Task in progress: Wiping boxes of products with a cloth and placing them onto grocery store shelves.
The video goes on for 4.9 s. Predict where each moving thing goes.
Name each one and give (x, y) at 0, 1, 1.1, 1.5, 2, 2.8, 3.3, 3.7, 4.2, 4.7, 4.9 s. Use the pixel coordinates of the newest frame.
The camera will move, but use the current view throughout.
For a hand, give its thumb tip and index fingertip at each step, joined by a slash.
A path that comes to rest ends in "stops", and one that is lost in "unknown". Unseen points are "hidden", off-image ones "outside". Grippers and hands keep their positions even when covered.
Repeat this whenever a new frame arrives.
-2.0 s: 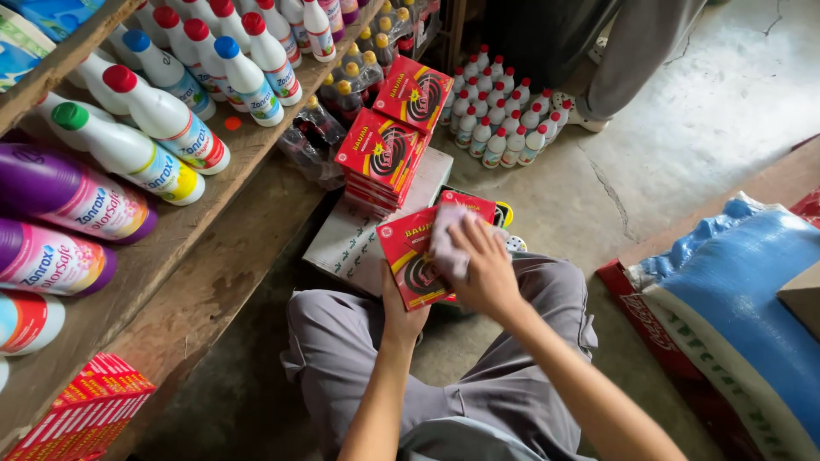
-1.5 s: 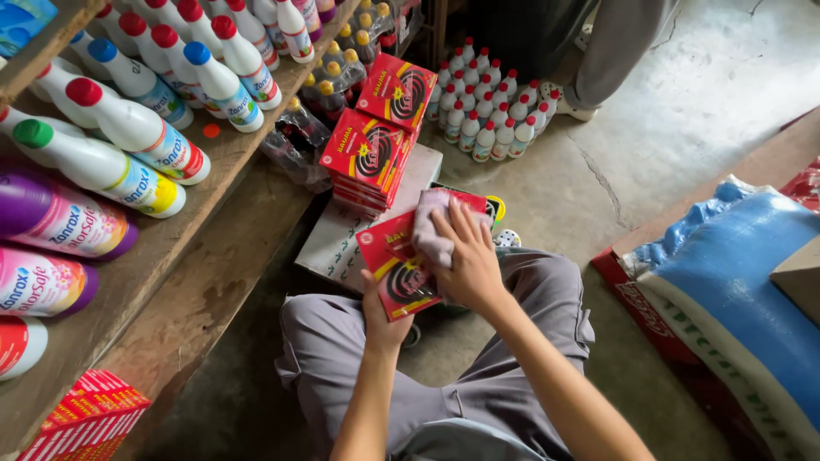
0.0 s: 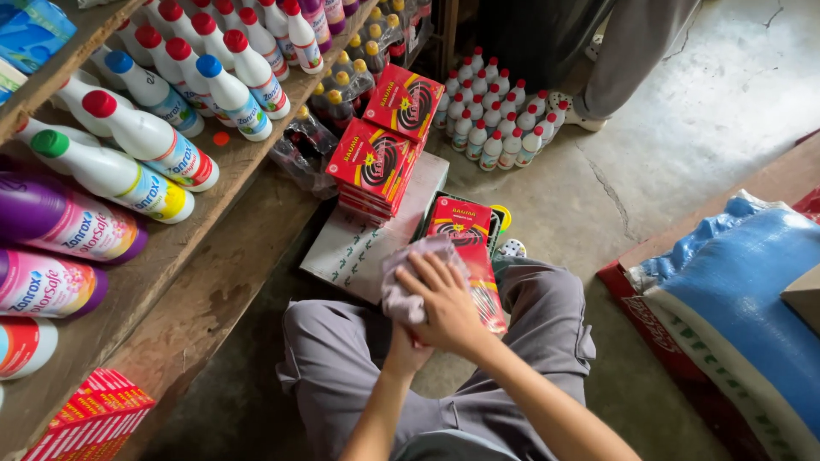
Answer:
pale lilac cloth: (413, 277) (434, 272) (420, 273) (474, 234) (488, 277) (443, 241) (434, 233) (422, 292) (475, 232) (451, 242) (481, 225)
red Baoma mosquito coil box: (464, 289) (419, 255) (449, 268) (429, 270) (441, 253) (422, 293) (436, 288) (433, 255) (430, 253) (445, 289) (446, 280)
left hand: (396, 300)/(422, 279) (378, 268)/(405, 247) (394, 275)/(417, 254) (391, 276)/(421, 259) (416, 264)/(399, 244) (386, 277)/(413, 264) (393, 268)/(428, 250) (368, 255)/(416, 238) (410, 253)/(420, 232) (426, 281)/(441, 252) (437, 282)/(439, 257)
right hand: (411, 322)/(401, 271) (431, 309)/(428, 258) (413, 313)/(413, 262) (455, 237)/(459, 217) (468, 291)/(476, 275) (434, 275)/(444, 233) (434, 262)/(433, 221) (424, 320)/(421, 275) (466, 254)/(473, 221) (443, 266)/(455, 224) (468, 235)/(477, 216)

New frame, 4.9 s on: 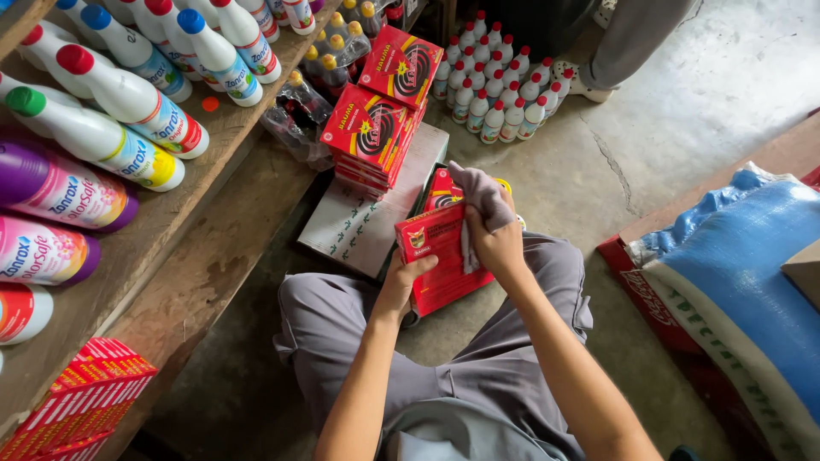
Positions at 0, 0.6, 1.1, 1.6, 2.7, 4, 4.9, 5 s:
pale lilac cloth: (482, 200) (493, 256) (434, 285) (446, 237) (448, 246) (489, 244) (375, 277) (358, 287)
red Baoma mosquito coil box: (445, 257) (429, 238) (452, 237) (449, 263) (406, 223) (427, 231) (308, 289) (292, 298)
left hand: (435, 259)/(438, 233) (400, 229)/(407, 215) (400, 235)/(457, 238) (404, 246)/(440, 237) (355, 230)/(403, 214) (394, 235)/(415, 224) (245, 328)/(290, 287) (224, 347)/(267, 299)
right hand: (468, 211)/(477, 191) (481, 258)/(478, 247) (436, 307)/(438, 272) (444, 244)/(460, 201) (445, 278)/(444, 231) (488, 237)/(486, 225) (365, 276)/(360, 263) (347, 289)/(339, 278)

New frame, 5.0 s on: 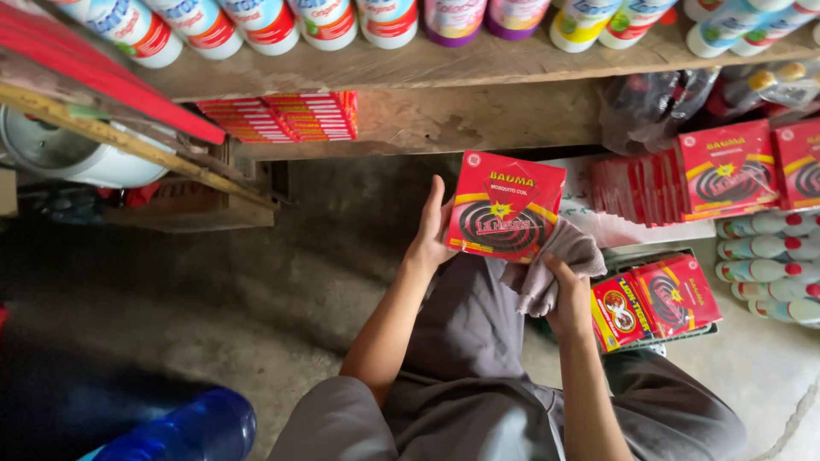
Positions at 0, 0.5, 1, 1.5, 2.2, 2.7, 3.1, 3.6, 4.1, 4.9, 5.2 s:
pale lilac cloth: (560, 262) (478, 250) (482, 261) (482, 266) (486, 267) (491, 263) (491, 264) (528, 314) (608, 329) (642, 351) (641, 348)
red Baoma mosquito coil box: (505, 207) (426, 176) (317, 127) (310, 118) (312, 112) (313, 107) (310, 105) hidden hidden hidden hidden
red Baoma mosquito coil box: (678, 296) (678, 296) (678, 296) (678, 296) (678, 296) (678, 296) (678, 296) (678, 296) (678, 296) (678, 296) (647, 264)
left hand: (434, 178)/(486, 185) (424, 203)/(427, 188) (325, 139)/(320, 126) (321, 109)/(330, 128) (315, 97)/(322, 103) (320, 94)/(329, 95) (317, 96)/(316, 96) (353, 115)/(353, 120) (575, 292)/(577, 297) (633, 264)/(628, 267) (631, 256)/(616, 229)
right hand: (554, 254)/(552, 239) (477, 245)/(478, 232) (488, 255)/(486, 244) (489, 259)/(486, 248) (493, 260)/(486, 252) (498, 258)/(492, 248) (498, 258)/(492, 248) (564, 298)/(541, 288) (631, 338)/(611, 324) (664, 362)/(653, 346) (661, 358)/(647, 342)

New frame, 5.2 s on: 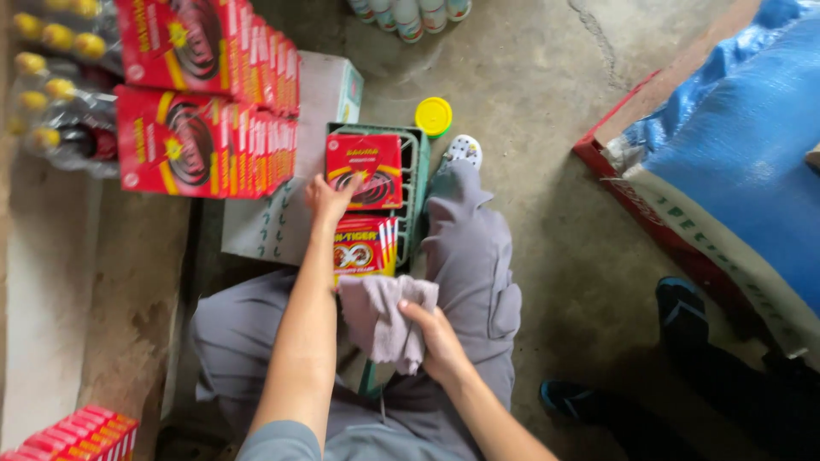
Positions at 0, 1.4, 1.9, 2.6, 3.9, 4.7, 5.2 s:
pale lilac cloth: (386, 319) hidden (330, 402) (355, 346) (333, 285) (329, 306) (312, 305)
red Baoma mosquito coil box: (364, 172) (355, 328) (338, 350) (305, 340) (333, 304) (307, 311) (371, 318)
left hand: (355, 177)/(326, 178) (338, 354)/(352, 295) (284, 355)/(343, 337) (268, 336)/(299, 315) (275, 312)/(324, 275) (249, 323)/(298, 277) (301, 323)/(341, 288)

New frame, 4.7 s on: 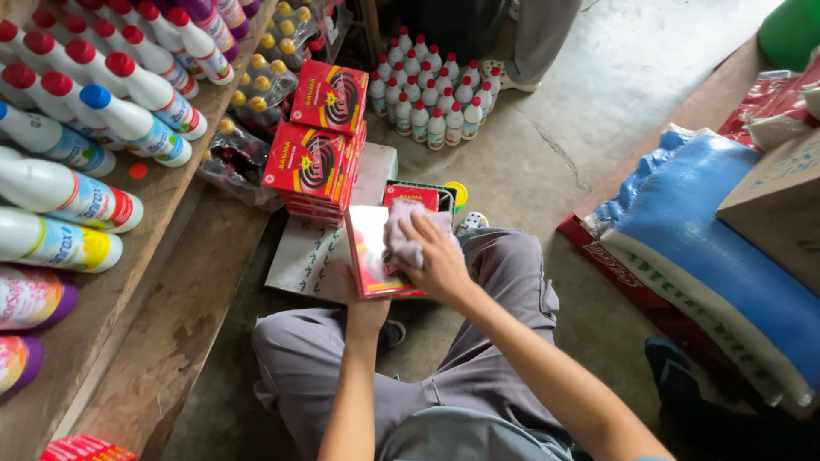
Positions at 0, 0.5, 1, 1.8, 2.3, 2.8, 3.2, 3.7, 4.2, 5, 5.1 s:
pale lilac cloth: (415, 233) (409, 222) (451, 257) (395, 256) (395, 287) (422, 247) (383, 279) (419, 231) (443, 293) (422, 291) (413, 281)
red Baoma mosquito coil box: (388, 251) (435, 259) (396, 251) (429, 285) (390, 261) (394, 281) (427, 266) (418, 284) (383, 263) (408, 246) (407, 240)
left hand: (335, 266)/(374, 239) (376, 269)/(407, 249) (351, 265)/(388, 246) (361, 304)/(382, 264) (350, 298)/(376, 272) (359, 286)/(384, 260) (369, 313)/(372, 274) (369, 273)/(399, 253) (329, 266)/(366, 240) (359, 269)/(403, 250) (357, 271)/(403, 253)
right hand: (390, 260)/(402, 217) (379, 264)/(382, 219) (430, 254)/(431, 241) (377, 309)/(373, 252) (390, 338)/(376, 284) (403, 286)/(410, 241) (381, 339)/(359, 285) (407, 250)/(421, 215) (436, 278)/(434, 267) (422, 320)/(423, 284) (405, 331)/(409, 281)

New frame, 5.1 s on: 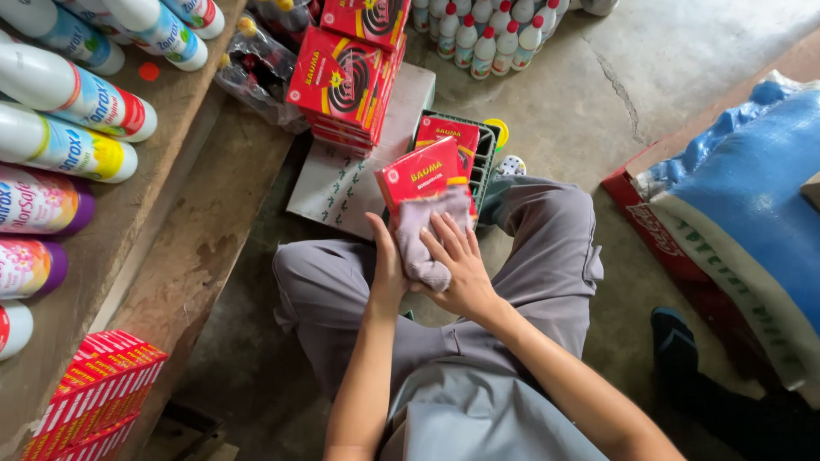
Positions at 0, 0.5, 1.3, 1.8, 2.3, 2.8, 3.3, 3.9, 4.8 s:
pale lilac cloth: (429, 236) (452, 169) (446, 246) (361, 318) (356, 327) (361, 327) (364, 326) stops
red Baoma mosquito coil box: (427, 190) (430, 222) (380, 210) (268, 295) (144, 375) (114, 409) (99, 426) (106, 409) (101, 414)
left hand: (369, 218)/(421, 203) (388, 228)/(419, 214) (382, 264)/(384, 240) (288, 326)/(287, 313) (169, 385)/(171, 377) (121, 403)/(121, 399) (109, 389)/(72, 456) (101, 378)/(67, 440) (100, 370)/(95, 384)
right hand: (415, 286)/(425, 235) (434, 196)/(458, 151) (429, 229)/(422, 212) (362, 309)/(354, 297) (356, 318)/(349, 308) (360, 316)/(353, 305) (364, 316)/(358, 306) (367, 310)/(360, 299) (366, 309)/(359, 302)

